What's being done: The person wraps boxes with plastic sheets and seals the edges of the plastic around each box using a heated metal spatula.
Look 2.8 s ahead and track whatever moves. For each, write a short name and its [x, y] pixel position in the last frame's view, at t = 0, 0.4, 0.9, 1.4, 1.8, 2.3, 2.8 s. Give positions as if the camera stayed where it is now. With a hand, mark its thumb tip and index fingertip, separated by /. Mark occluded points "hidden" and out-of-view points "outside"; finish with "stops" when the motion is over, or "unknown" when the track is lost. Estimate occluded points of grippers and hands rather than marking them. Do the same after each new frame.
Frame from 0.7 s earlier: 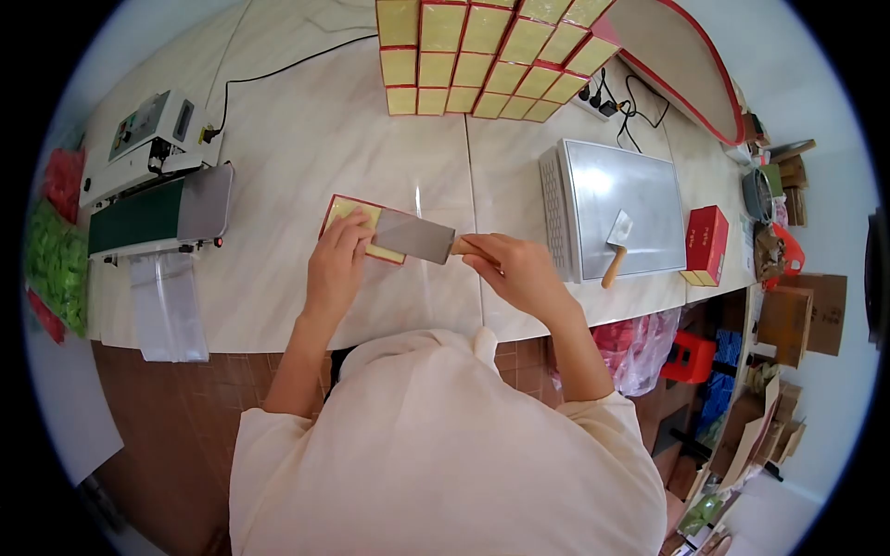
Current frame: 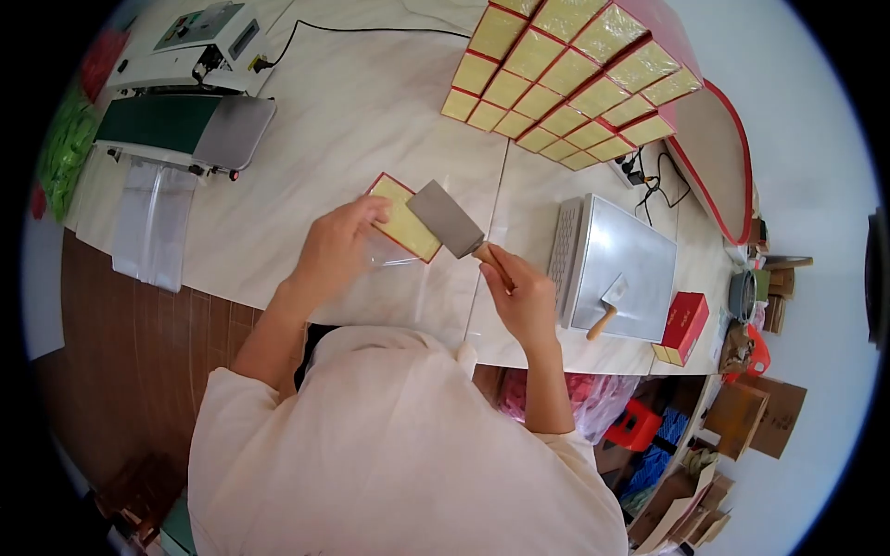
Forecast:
metal spatula with wooden handle: [459, 231] [432, 237] [428, 241] [427, 246] [458, 267] [428, 270] [433, 250]
left hand: [367, 226]/[381, 208] [364, 237]/[390, 201] [403, 253]/[399, 244] [407, 230]/[400, 228] [411, 225]/[399, 219] [412, 217]/[403, 208] [336, 173]/[382, 170]
right hand: [483, 265]/[490, 247] [458, 268]/[463, 248] [454, 269]/[457, 249] [450, 274]/[451, 254] [485, 296]/[488, 273] [463, 290]/[460, 272] [467, 279]/[468, 261]

